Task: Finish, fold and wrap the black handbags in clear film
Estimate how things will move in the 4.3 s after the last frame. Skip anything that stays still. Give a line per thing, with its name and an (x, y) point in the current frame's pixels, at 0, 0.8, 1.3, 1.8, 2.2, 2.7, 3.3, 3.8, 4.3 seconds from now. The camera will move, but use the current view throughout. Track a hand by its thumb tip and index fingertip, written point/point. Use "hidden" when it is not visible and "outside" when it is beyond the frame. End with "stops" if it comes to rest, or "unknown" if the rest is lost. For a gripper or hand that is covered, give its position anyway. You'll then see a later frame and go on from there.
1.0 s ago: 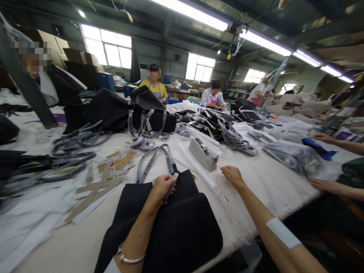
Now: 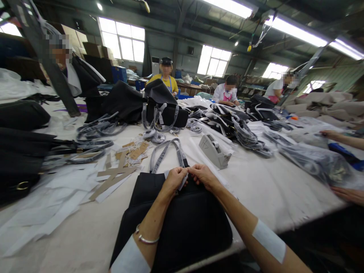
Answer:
left hand: (189, 168)/(187, 174) (189, 168)/(186, 175) (190, 170)/(187, 175) (187, 171)/(186, 175) (186, 170)/(186, 173) (186, 167)/(184, 170) (189, 168)/(187, 175) (200, 180)/(193, 186) (168, 153)/(174, 160)
right hand: (186, 169)/(191, 174) (185, 171)/(189, 172) (187, 170)/(186, 170) (194, 167)/(190, 160) (187, 168)/(185, 170) (195, 168)/(192, 167) (187, 165)/(187, 167) (189, 164)/(189, 166) (196, 163)/(197, 161)

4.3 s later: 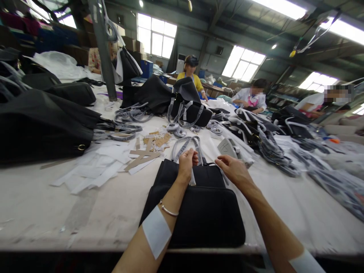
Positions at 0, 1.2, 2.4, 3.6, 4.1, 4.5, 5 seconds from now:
black handbag: (193, 205) (193, 206) (195, 208) (202, 205) (198, 199) (196, 203) (196, 203)
left hand: (194, 147)/(197, 154) (189, 146)/(193, 153) (183, 144)/(187, 149) (175, 187)/(175, 173) (139, 160)/(143, 158) (149, 157)/(150, 154) (142, 152)/(144, 152)
right hand: (217, 161)/(218, 160) (192, 183)/(192, 182) (194, 174)/(193, 177) (176, 169)/(175, 163) (174, 170)/(172, 163) stops

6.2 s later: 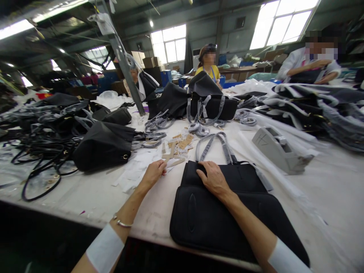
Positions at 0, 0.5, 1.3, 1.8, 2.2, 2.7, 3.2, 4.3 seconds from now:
brown paper hang tag: hidden hidden hidden hidden (169, 140) (169, 150) (175, 150) (218, 175)
left hand: (166, 164)/(166, 170) (162, 161)/(163, 161) (171, 148)/(171, 151) (179, 149)/(177, 151) (158, 126)/(158, 126) (172, 138)/(172, 135) (180, 133)/(177, 130) (221, 170)/(219, 169)
right hand: (198, 170)/(198, 164) (199, 170)/(198, 164) (200, 170)/(198, 165) (200, 169)/(197, 167) (200, 170)/(198, 166) (203, 167)/(201, 162) (206, 165)/(204, 161) (229, 155)/(228, 156)

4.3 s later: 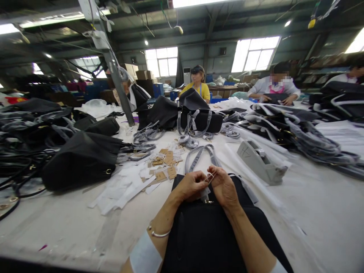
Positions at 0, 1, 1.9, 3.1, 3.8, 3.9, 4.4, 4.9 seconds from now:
black handbag: (213, 224) (209, 224) stops
brown paper hang tag: (207, 190) (203, 191) (201, 203) (202, 186) (192, 176) (189, 178) (187, 178) hidden
left hand: (210, 184)/(208, 183) (185, 171)/(185, 175) (188, 177)/(194, 178) (183, 166)/(184, 169) (189, 169)/(186, 171) (188, 168)/(184, 170) (188, 166)/(186, 166) (189, 167)/(193, 163)
right hand: (217, 168)/(216, 169) (195, 167)/(196, 168) (194, 174)/(194, 176) (196, 172)/(194, 170) (195, 171)/(188, 167) (192, 178)/(186, 167) (188, 174)/(185, 169) (189, 175)/(189, 181)

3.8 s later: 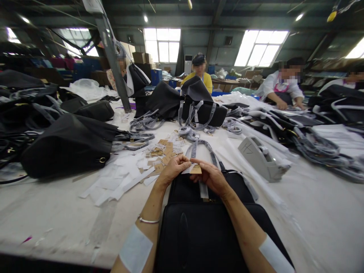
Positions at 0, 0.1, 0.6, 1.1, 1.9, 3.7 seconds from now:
left hand: (192, 162)/(188, 164) (191, 161)/(186, 163) (191, 159)/(187, 159) (192, 161)/(196, 156) (190, 170)/(199, 159) (182, 159)/(187, 164)
right hand: (199, 165)/(191, 161) (196, 172)/(189, 160) (191, 167)/(186, 162) (191, 168)/(190, 175) (189, 168)/(191, 178) unknown

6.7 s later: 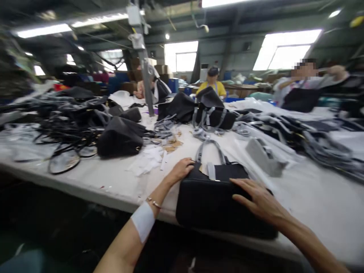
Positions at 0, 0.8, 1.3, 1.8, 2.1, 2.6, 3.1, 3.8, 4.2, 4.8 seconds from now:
black handbag: (219, 199) (219, 197) (222, 198) (222, 200) (236, 159) (218, 188) (221, 192) (214, 192) stops
brown paper hang tag: (204, 170) (204, 170) (204, 170) (203, 171) (206, 164) (210, 152) (212, 156) stops
left hand: (195, 167)/(198, 165) (196, 182)/(193, 180) (195, 178)/(187, 170) (194, 174)/(196, 177) (198, 180)/(199, 181) (189, 179)/(187, 173) (189, 174)/(188, 168) (192, 162)/(191, 165) (192, 162)/(189, 158) (199, 178)/(202, 169)
right hand: (236, 194)/(231, 180) (236, 187)/(231, 183) (222, 239)/(220, 197) (226, 226)/(210, 195) (252, 160)/(247, 156) (239, 193)/(233, 188) (236, 225)/(229, 231) (249, 178)/(248, 171) (216, 181)/(215, 169) (212, 194)/(208, 179)

